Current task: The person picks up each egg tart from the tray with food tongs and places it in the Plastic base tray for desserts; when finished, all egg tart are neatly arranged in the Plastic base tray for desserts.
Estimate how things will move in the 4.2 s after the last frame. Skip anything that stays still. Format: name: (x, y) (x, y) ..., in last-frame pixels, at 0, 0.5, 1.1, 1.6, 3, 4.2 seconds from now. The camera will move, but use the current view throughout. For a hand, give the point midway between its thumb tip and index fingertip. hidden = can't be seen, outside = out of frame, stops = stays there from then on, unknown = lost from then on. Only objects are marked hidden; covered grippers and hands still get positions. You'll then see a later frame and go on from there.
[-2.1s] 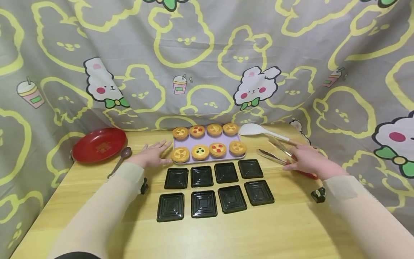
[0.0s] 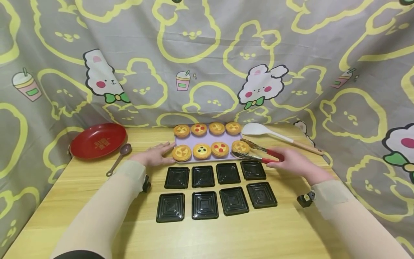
metal tongs with red handles: (260, 153) (261, 153) (280, 164) (277, 172) (244, 151) (248, 153)
egg tart with yellow topping: (241, 148) (240, 148) (255, 157) (254, 167) stops
right hand: (269, 157) (270, 157) (290, 168) (289, 178) (254, 157) (259, 158)

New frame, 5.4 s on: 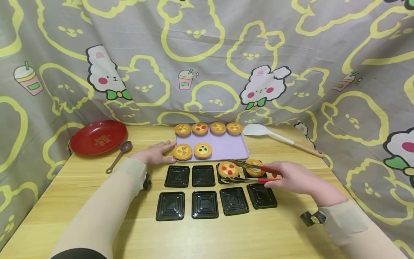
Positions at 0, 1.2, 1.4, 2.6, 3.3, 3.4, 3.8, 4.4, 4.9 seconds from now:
metal tongs with red handles: (253, 173) (222, 152) (222, 152) (225, 171) (226, 172) (225, 170) (219, 152) (200, 151) (200, 153)
egg tart with blueberries: (202, 150) (202, 150) (203, 150) (201, 171) stops
right hand: (265, 176) (229, 158) (228, 158) (235, 173) (235, 174) (236, 173) (228, 156) (208, 158) (207, 156)

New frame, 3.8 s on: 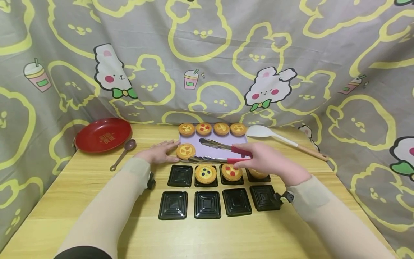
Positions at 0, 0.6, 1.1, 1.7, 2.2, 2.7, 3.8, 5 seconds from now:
metal tongs with red handles: (224, 153) (204, 151) (204, 153) (203, 161) (202, 171) (201, 168) (251, 131) (251, 133)
egg tart with yellow topping: (186, 151) (186, 151) (185, 152) (179, 160) (180, 172) stops
right hand: (233, 157) (212, 158) (211, 156) (212, 163) (211, 174) (211, 169) (259, 135) (258, 138)

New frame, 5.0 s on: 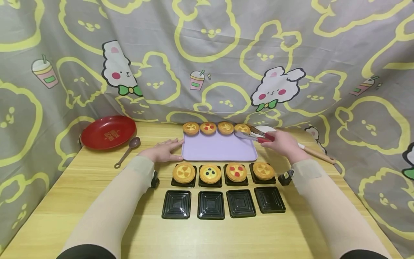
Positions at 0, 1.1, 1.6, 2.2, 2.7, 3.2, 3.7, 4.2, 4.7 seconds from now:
metal tongs with red handles: (256, 134) (231, 152) (207, 192) (206, 198) (207, 198) (220, 153) (239, 133) stops
egg tart with yellow topping: (243, 130) (203, 148) (177, 195) (175, 201) stops
right hand: (264, 138) (240, 156) (217, 192) (215, 199) (217, 199) (228, 159) (247, 136) stops

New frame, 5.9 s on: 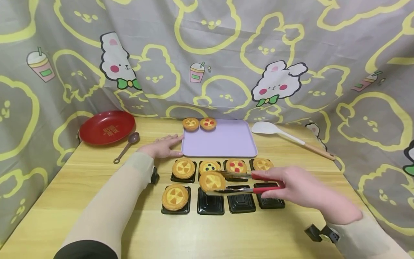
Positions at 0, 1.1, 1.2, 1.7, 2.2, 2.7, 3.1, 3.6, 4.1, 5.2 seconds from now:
metal tongs with red handles: (248, 183) (245, 196) (245, 191) (241, 132) (224, 127) (223, 126) (228, 126) (253, 139) (274, 182) (277, 198)
egg tart with yellow topping: (212, 183) (211, 199) stops
egg tart with red berries: (208, 124) (208, 124) (208, 124) (208, 124) (208, 124) (208, 123) (212, 123) (224, 133) (238, 176) (242, 198)
right hand: (257, 187) (255, 198) (255, 192) (251, 135) (233, 130) (229, 128) (237, 128) (263, 142) (286, 186) (289, 202)

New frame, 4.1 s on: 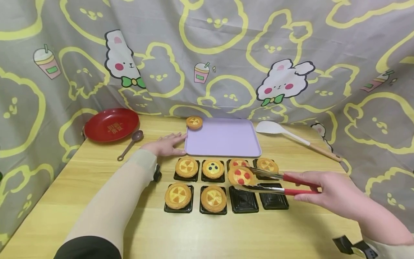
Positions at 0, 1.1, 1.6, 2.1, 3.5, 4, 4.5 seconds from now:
metal tongs with red handles: (278, 183) (281, 200) (259, 144) (220, 124) (229, 128) (276, 157) (312, 194)
egg tart with red berries: (241, 177) (245, 198) stops
egg tart with yellow topping: (195, 123) (195, 123) (195, 123) (195, 123) (206, 123) (242, 150) (274, 181)
right hand: (290, 188) (293, 204) (269, 149) (227, 126) (237, 131) (286, 160) (325, 199)

